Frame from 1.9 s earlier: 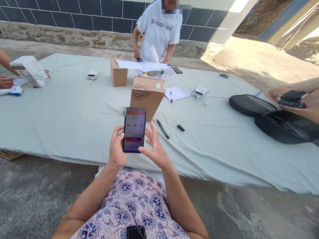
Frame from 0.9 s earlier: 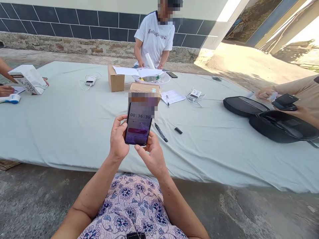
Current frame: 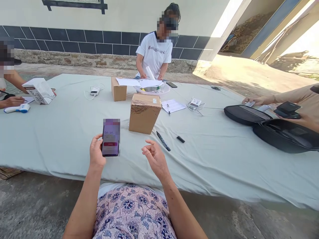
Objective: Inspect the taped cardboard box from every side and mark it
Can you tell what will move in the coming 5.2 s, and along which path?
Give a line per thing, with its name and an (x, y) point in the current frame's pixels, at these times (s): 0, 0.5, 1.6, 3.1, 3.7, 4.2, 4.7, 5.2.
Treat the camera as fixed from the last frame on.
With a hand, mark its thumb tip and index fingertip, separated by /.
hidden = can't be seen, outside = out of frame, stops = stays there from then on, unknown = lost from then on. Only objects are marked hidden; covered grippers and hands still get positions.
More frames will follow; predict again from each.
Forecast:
smartphone with purple screen: (111, 137) (98, 143) (101, 143) stops
taped cardboard box: (145, 114) (145, 114) (143, 120) (143, 139) (141, 143) (133, 134) (144, 135) (146, 128)
left hand: (103, 139)/(102, 136) (90, 138)/(90, 137) (134, 126)/(125, 115) (123, 132)/(120, 126) (117, 128)/(116, 123) (106, 126)/(107, 125) (122, 131)/(117, 129) (137, 140)/(119, 123)
right hand: (144, 148)/(144, 142) (150, 146)/(150, 142) (154, 138)/(159, 127) (171, 134)/(168, 130) (166, 137)/(164, 128) (159, 140)/(155, 133) (171, 137)/(169, 131) (155, 142)/(166, 127)

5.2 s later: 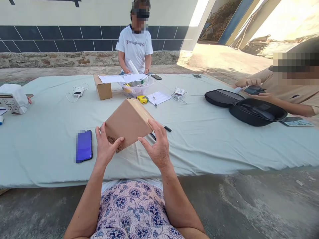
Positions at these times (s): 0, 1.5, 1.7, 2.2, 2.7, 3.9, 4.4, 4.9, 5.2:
taped cardboard box: (129, 124) (127, 134) (126, 137) (132, 136) (132, 131) (119, 127) (132, 128) (131, 143) (132, 139)
left hand: (123, 137)/(104, 123) (117, 134)/(109, 121) (116, 130)/(105, 117) (133, 136)/(112, 114) (133, 143)/(116, 121) (128, 141)/(104, 120) (126, 152)/(118, 125) (112, 150)/(106, 123) (113, 143)/(111, 124)
right hand: (139, 136)/(147, 120) (144, 134)/(142, 127) (142, 136)/(141, 127) (145, 129)/(147, 122) (145, 123)/(143, 121) (125, 154)/(127, 131) (140, 138)/(156, 114) (160, 124)/(155, 120) (154, 126)/(157, 115)

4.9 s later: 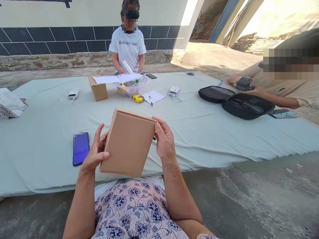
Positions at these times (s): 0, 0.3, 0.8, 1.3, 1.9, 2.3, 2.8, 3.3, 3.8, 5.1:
taped cardboard box: (128, 143) (129, 139) (118, 126) (121, 127) (123, 128) (125, 128) (125, 127) (123, 129) (126, 130) (125, 133)
left hand: (109, 152)/(103, 125) (110, 144)/(107, 125) (102, 134)/(100, 126) (105, 131)/(106, 130) (105, 130)/(111, 129) (107, 131)/(115, 128) (105, 132)/(112, 129) (104, 132)/(116, 129) (108, 132)/(123, 129) (101, 134)/(111, 128)
right hand: (155, 122)/(151, 119) (150, 125)/(153, 114) (139, 133)/(138, 123) (123, 143)/(144, 117) (140, 132)/(141, 123) (131, 137)/(146, 118) (139, 133)/(145, 120) (142, 130)/(140, 126) (135, 135)/(145, 117) (147, 130)/(144, 124)

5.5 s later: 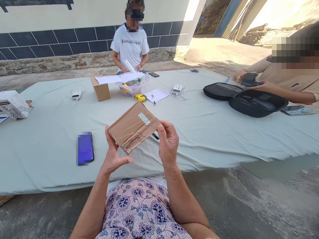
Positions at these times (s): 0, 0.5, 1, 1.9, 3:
taped cardboard box: (134, 127) (127, 129) (128, 132) (129, 132) (122, 125)
left hand: (130, 156)/(106, 124) (112, 140)/(106, 127) (106, 133)/(112, 131) (110, 134)/(119, 132) (111, 134)/(120, 127)
right hand: (159, 125)/(156, 122) (155, 125)/(153, 124) (156, 125)/(153, 120) (141, 136)/(154, 114) (130, 145)/(140, 119)

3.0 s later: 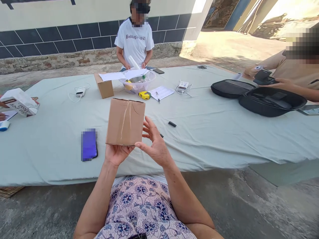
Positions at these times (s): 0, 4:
taped cardboard box: (126, 122) (147, 116)
left hand: (115, 131)/(123, 125) (126, 110)/(128, 109)
right hand: (134, 143)/(144, 116) (159, 126)/(150, 128)

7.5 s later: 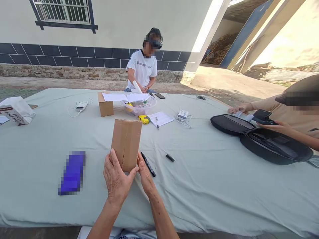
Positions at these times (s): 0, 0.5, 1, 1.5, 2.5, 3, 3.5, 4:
taped cardboard box: (126, 144) (122, 143) (131, 145) (139, 152) (130, 146) (129, 148) (134, 149) (134, 152)
black marker pen: (148, 164) (146, 156) (157, 159) (157, 159) (157, 159) (157, 159) hidden hidden
left hand: (135, 165)/(111, 150) (130, 164)/(108, 148) (125, 164)/(113, 149) (124, 181)/(115, 151) (110, 156)/(118, 153) (111, 159)/(117, 153) (111, 157)/(119, 150) (118, 158)/(118, 148)
right hand: (141, 159)/(135, 148) (146, 157)/(141, 153) (153, 156)/(158, 147) (151, 157)/(178, 138) (143, 161)/(143, 145) (147, 157)/(144, 146) (156, 154)/(148, 145) (157, 155)/(146, 148)

